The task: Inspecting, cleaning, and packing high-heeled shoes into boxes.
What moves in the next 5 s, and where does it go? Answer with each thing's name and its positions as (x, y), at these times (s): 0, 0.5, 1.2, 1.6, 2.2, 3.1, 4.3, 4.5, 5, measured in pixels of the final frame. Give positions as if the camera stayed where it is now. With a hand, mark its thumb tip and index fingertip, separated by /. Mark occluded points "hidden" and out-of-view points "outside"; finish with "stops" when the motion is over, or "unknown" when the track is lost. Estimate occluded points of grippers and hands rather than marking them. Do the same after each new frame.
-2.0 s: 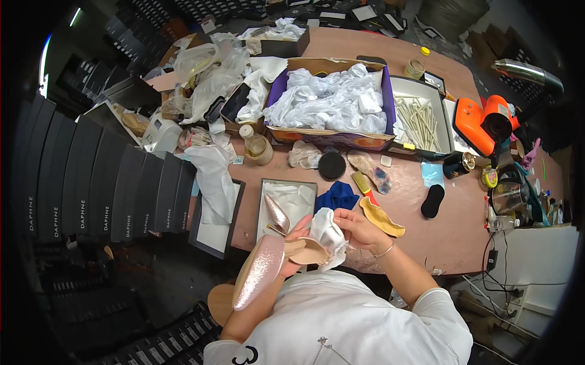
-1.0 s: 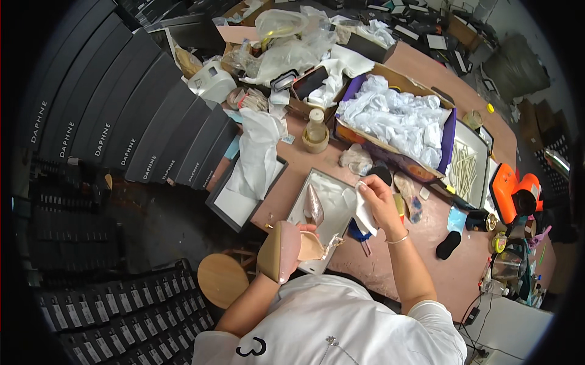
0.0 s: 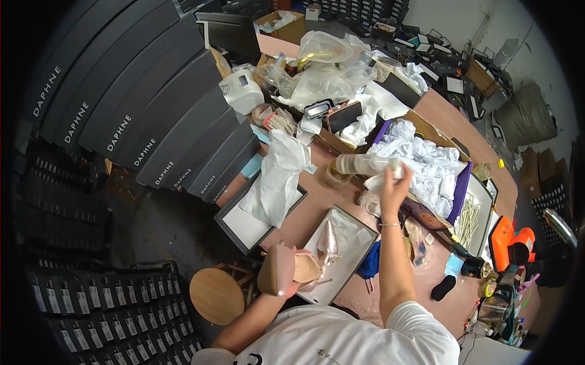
pink high-heeled shoe: (287, 269) (291, 268) (333, 302) (338, 303) (343, 308) (340, 302) (330, 302) (319, 288) (354, 259)
white cleaning cloth: (382, 178) (353, 185) (369, 304) (369, 306) (370, 309) hidden hidden (361, 326) (376, 291)
clear plastic bottle with white cap: (361, 165) (343, 173) stops
left hand: (292, 249)/(307, 253) (288, 249)/(305, 252) (329, 291)/(335, 286) (330, 293)/(337, 286) (335, 297)/(342, 288) (333, 296)/(340, 287) (331, 296)/(338, 287) (324, 282)/(329, 274) (366, 249)/(376, 256)
right hand: (387, 169)/(399, 164) (355, 171)/(356, 160) (342, 320)/(337, 314) (358, 323)/(353, 317) (347, 323)/(345, 318) (353, 320)/(350, 315) (341, 321)/(339, 315) (364, 318)/(366, 311) (439, 295)/(445, 290)

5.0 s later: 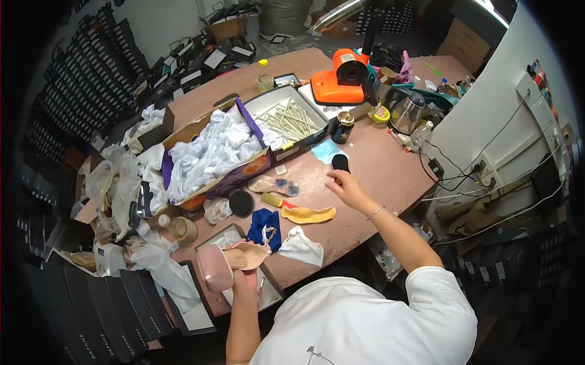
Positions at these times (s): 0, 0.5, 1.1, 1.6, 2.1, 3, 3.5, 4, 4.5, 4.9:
pink high-heeled shoe: (229, 262) (253, 156) (252, 77) (265, 51) (278, 32) (286, 28) stops
left hand: (225, 248)/(238, 241) (251, 138)/(268, 134) (264, 75)/(275, 76) (265, 55)/(271, 57) (275, 34)/(275, 39) (283, 29)/(279, 33) stops
right hand: (326, 185)/(329, 176) (312, 93)/(316, 83) (317, 87)/(318, 81) (317, 91)/(318, 81) stops

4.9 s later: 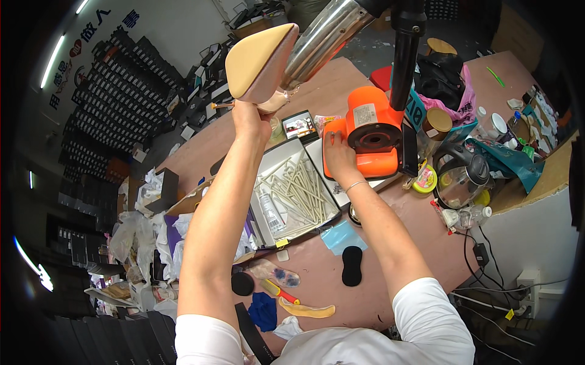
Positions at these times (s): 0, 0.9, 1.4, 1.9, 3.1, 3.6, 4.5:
pink high-heeled shoe: (260, 72) (262, 72) (262, 74) (254, 77) (254, 84) (233, 138) outside
left hand: (249, 80)/(252, 81) (253, 79)/(253, 80) (255, 80)/(254, 81) (245, 83)/(245, 84) (247, 81)/(250, 81) (225, 129)/(240, 124) outside
right hand: (333, 150)/(333, 132) (334, 150)/(334, 132) (333, 150)/(333, 132) (334, 148)/(334, 132) (334, 151)/(334, 146) (331, 156)/(334, 147) outside

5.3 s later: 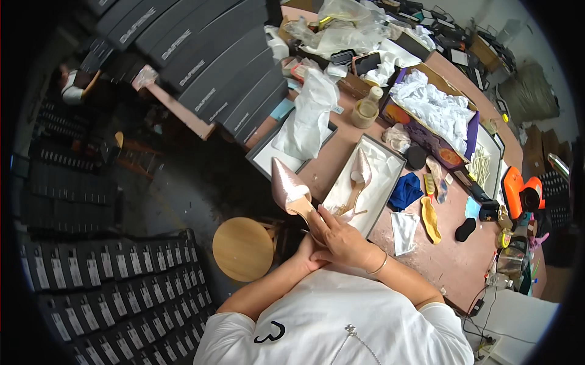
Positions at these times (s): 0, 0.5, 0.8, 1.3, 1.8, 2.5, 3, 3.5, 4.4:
pink high-heeled shoe: (298, 201) (413, 160) (421, 186) (451, 200) (456, 204) (458, 218) (412, 208) (431, 201) (431, 201)
pink high-heeled shoe: (358, 181) (358, 181) (356, 190) (391, 197) (400, 190) (404, 188) (375, 185) (394, 195) (375, 153)
white cleaning cloth: (404, 232) (404, 232) (404, 232) (404, 232) (404, 232) (404, 232) (404, 232) (401, 224) (408, 123)
left hand: (317, 220)/(336, 223) (337, 204)/(339, 204) (354, 207)/(349, 198) (373, 199)/(384, 214) (376, 197)/(387, 212) (376, 188)/(380, 210) (352, 195)/(360, 199) (373, 203)/(372, 211) (365, 177)/(371, 183)
right hand: (316, 255)/(316, 211) (378, 235)/(405, 203) (373, 248)/(402, 227) (397, 268)/(393, 228) (392, 273)/(386, 236) (384, 282)/(382, 243) (384, 237)/(390, 234) (410, 214)/(413, 218) (411, 111)/(411, 107)

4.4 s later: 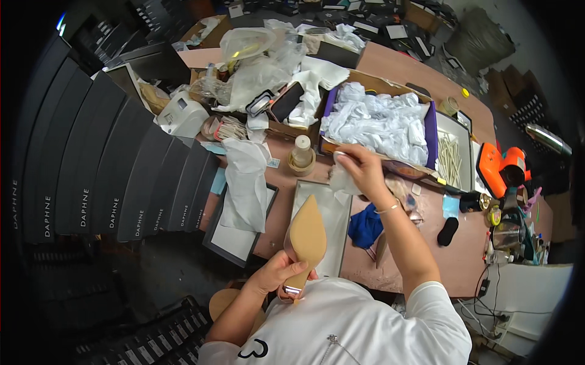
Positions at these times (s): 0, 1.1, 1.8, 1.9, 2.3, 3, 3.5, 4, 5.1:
pink high-heeled shoe: (305, 243) (280, 255) (314, 282) (318, 283) (324, 289) (321, 284) (319, 279) (319, 276) (338, 280)
white cleaning cloth: (343, 176) (318, 150) (320, 270) (324, 273) (337, 261) (340, 266) (346, 258) (341, 241) (357, 284)
left hand: (305, 264)/(317, 259) (288, 279)/(295, 276) (316, 301)/(316, 299) (319, 305)/(317, 304) (321, 310)/(317, 310) (316, 306)/(318, 303) (312, 301)/(314, 297) (315, 298)/(315, 296) (338, 298)/(339, 292)
right hand: (343, 160)/(343, 152) (322, 151)/(326, 136) (325, 273)/(323, 267) (328, 283)/(327, 279) (332, 272)/(335, 269) (333, 282)/(335, 277) (334, 279)/(336, 274) (323, 269)/(322, 264) (352, 289)/(350, 283)

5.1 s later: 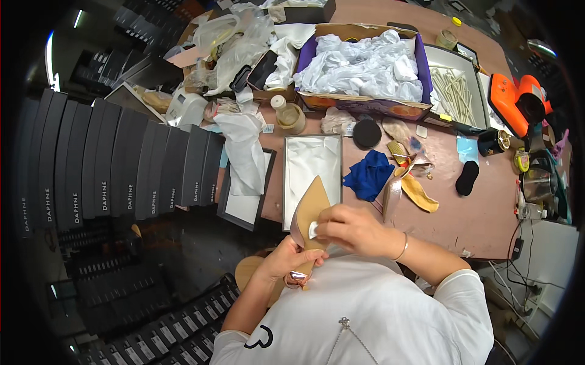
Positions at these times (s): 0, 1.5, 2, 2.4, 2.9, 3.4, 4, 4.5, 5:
pink high-heeled shoe: (309, 228) (326, 234) (329, 231) (297, 201) (277, 198) (257, 189) (265, 172) (282, 200) (324, 187)
white cleaning cloth: (314, 229) (350, 251) (328, 246) (360, 179) (347, 164) stops
left hand: (320, 251)/(324, 245) (334, 262)/(336, 260) (334, 262)/(337, 260) (311, 231)/(314, 223) (254, 192)/(289, 184) (233, 196)/(262, 191) (261, 168)/(273, 174) (275, 206)/(286, 193) (220, 130)/(225, 137)
right hand: (329, 240)/(322, 232) (359, 260)/(347, 257) (339, 254)/(330, 247) (364, 163)/(357, 152) (324, 241)/(319, 214) (279, 244)/(277, 234) (292, 246)/(313, 197) (292, 245)/(297, 221) (370, 223)/(342, 208)

